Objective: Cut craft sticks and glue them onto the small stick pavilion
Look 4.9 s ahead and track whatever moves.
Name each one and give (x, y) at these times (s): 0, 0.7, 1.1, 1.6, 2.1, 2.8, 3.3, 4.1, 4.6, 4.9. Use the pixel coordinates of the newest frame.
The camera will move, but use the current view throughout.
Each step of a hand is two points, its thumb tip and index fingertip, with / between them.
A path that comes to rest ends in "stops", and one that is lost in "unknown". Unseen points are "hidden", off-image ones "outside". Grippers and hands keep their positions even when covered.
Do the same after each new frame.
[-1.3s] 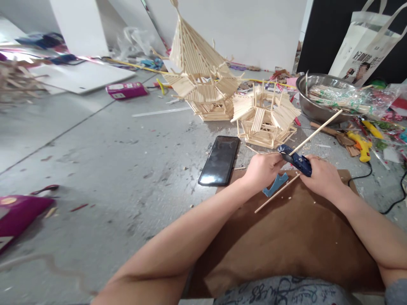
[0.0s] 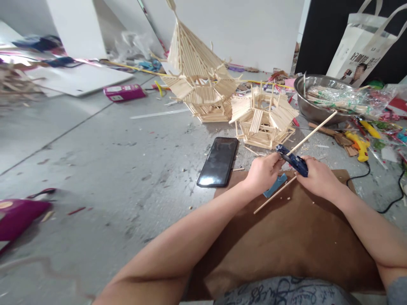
blue pipe cutter: (294, 161) (299, 158) (297, 159) (296, 161) (298, 161) (294, 161) (293, 159) (295, 160) (309, 151) (315, 152)
wooden craft stick: (309, 136) (312, 135) (312, 134) (313, 136) (321, 136) (302, 136) (299, 135) (319, 136) (306, 130) (307, 145)
left hand: (281, 161)/(279, 170) (276, 154)/(279, 154) (285, 161)/(280, 161) (282, 159)/(283, 162) (287, 158)/(284, 167) (282, 157)/(275, 170) (279, 155)/(278, 162) (282, 156)/(280, 163) (281, 151)/(283, 157) (280, 157)/(280, 164)
right hand: (296, 172)/(298, 166) (300, 169)/(302, 159) (298, 171)/(299, 165) (295, 173)/(296, 167) (295, 172)/(294, 163) (294, 171)/(295, 171) (294, 173)/(291, 168) (295, 174)/(287, 155) (313, 161)/(309, 144) (311, 157)/(318, 147)

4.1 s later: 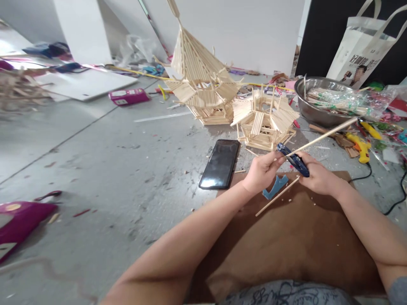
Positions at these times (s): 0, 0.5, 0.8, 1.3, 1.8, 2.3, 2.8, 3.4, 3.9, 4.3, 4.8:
blue pipe cutter: (296, 162) (310, 153) (316, 153) stops
wooden craft stick: (320, 138) (306, 132) (308, 147) (310, 151) (311, 172) (315, 150) (302, 162) (300, 164) (303, 160) (299, 160) (288, 153)
left hand: (283, 158)/(281, 165) (282, 153)/(284, 159) (281, 159)/(281, 166) (285, 164)/(281, 174) (282, 160)/(277, 172) (292, 162)/(293, 173) (297, 169)/(294, 174) (301, 177)/(297, 180) (281, 160)/(279, 153) (296, 175)/(294, 183) (295, 166)/(293, 171)
right hand: (296, 176)/(288, 157) (314, 163)/(310, 146) (312, 159)/(319, 148) (315, 147)/(310, 146) (306, 175)/(302, 172) (319, 142)/(316, 148) (300, 160)/(300, 161) (295, 164)/(297, 163) (297, 161)/(298, 163) (294, 166)/(295, 163) (286, 182)/(286, 157)

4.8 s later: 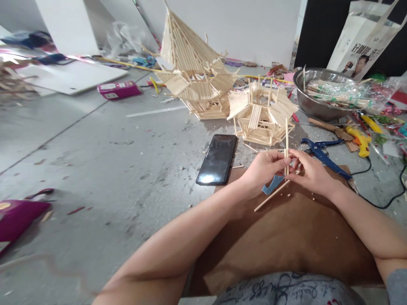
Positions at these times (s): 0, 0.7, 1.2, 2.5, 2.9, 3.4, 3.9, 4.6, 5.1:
blue pipe cutter: (319, 152) (319, 152) (319, 152) (330, 132) (321, 135) (322, 139) (296, 153) (293, 156) (293, 157)
wooden craft stick: (287, 147) (284, 148) (296, 153) (289, 139) (289, 140) (290, 137) (292, 141) (295, 143) (294, 144)
left hand: (294, 160)/(292, 166) (294, 161)/(293, 166) (295, 171)/(293, 181) (287, 156)/(287, 166) (291, 158)/(291, 168) (282, 154)/(283, 161) (275, 153)/(278, 154) (274, 155)/(276, 159) (275, 157)/(276, 162)
right hand: (285, 177)/(285, 151) (284, 178)/(283, 155) (291, 163)/(288, 163) (327, 147)/(330, 142) (315, 150)/(310, 146) (310, 155)/(307, 142) (299, 167)/(296, 151) (299, 168)/(298, 153) (298, 168)/(299, 157)

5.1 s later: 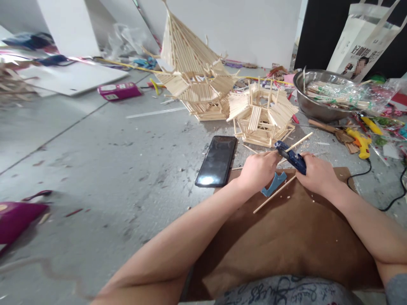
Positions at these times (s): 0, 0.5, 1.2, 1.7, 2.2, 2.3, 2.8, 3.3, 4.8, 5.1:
blue pipe cutter: (293, 158) (292, 159) (294, 158) (293, 160) (294, 158) (294, 158) (314, 145) (317, 150) stops
wooden craft stick: (294, 146) (292, 146) (292, 145) (291, 146) (294, 145) (295, 145) (290, 142) (291, 155) (290, 162) (290, 161)
left hand: (275, 159)/(276, 164) (278, 159)/(278, 166) (278, 159)/(277, 167) (279, 159)/(277, 166) (278, 157)/(278, 160) (275, 155)/(277, 158) (283, 157)/(282, 166) (287, 164)/(285, 172) (289, 168)/(283, 178) (291, 166)/(282, 178)
right hand: (298, 170)/(299, 159) (298, 169)/(300, 165) (299, 170)/(299, 160) (297, 170)/(298, 166) (300, 171)/(293, 155) (300, 173)/(290, 158) (309, 154)/(319, 139) (300, 160)/(292, 151) (294, 163)/(297, 166) (295, 161)/(298, 165)

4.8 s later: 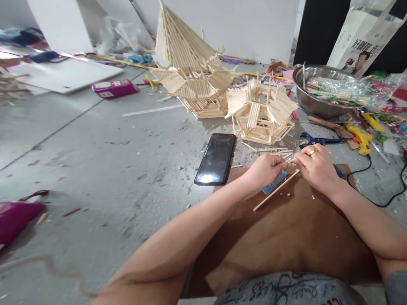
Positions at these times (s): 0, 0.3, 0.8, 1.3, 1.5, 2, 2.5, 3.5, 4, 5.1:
wooden craft stick: (290, 159) (289, 158) (286, 170) (284, 165) (289, 169) (288, 168) (288, 162) (287, 163) (287, 163) (276, 147)
left hand: (288, 165)/(283, 176) (290, 163)/(282, 175) (294, 174)/(287, 181) (290, 166)/(286, 172) (294, 172)/(291, 179) (297, 169)/(293, 173) (293, 166)/(291, 169) (293, 165)/(284, 173) (294, 165)/(284, 174) (284, 151)/(282, 156)
right hand: (294, 161)/(297, 164) (295, 159)/(298, 162) (300, 158)/(298, 163) (291, 175)/(288, 162) (291, 174)/(289, 153) (295, 158)/(295, 158) (291, 161)/(290, 157) (290, 164)/(289, 164) (288, 164)/(289, 167) (313, 159)/(324, 155)

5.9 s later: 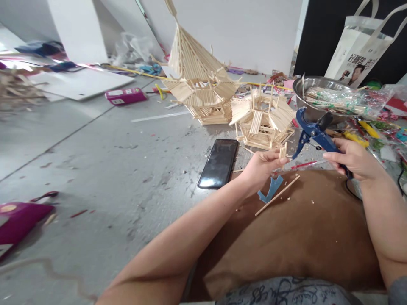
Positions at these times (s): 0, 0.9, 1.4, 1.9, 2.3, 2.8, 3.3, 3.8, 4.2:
blue pipe cutter: (319, 137) (316, 137) (331, 123) (363, 115) (326, 131) (323, 143) (315, 150) (297, 155) (310, 148)
wooden craft stick: (283, 153) (274, 152) (273, 150) (272, 148) (282, 157) (295, 170) (285, 161) (289, 170) (289, 165)
left hand: (290, 160)/(288, 160) (280, 159)/(277, 159) (280, 149)/(275, 152) (277, 145)/(276, 148) (289, 159)/(287, 160) (304, 172)/(301, 170) (292, 161)/(289, 164) (290, 176)/(289, 178) (290, 167)/(290, 174)
right hand: (321, 154)/(324, 152) (319, 149)/(321, 147) (331, 142)/(330, 142) (354, 132)/(339, 127) (324, 149)/(315, 143) (309, 158)/(305, 150) (293, 166)/(295, 163) (294, 174)/(296, 170) (298, 166)/(299, 163)

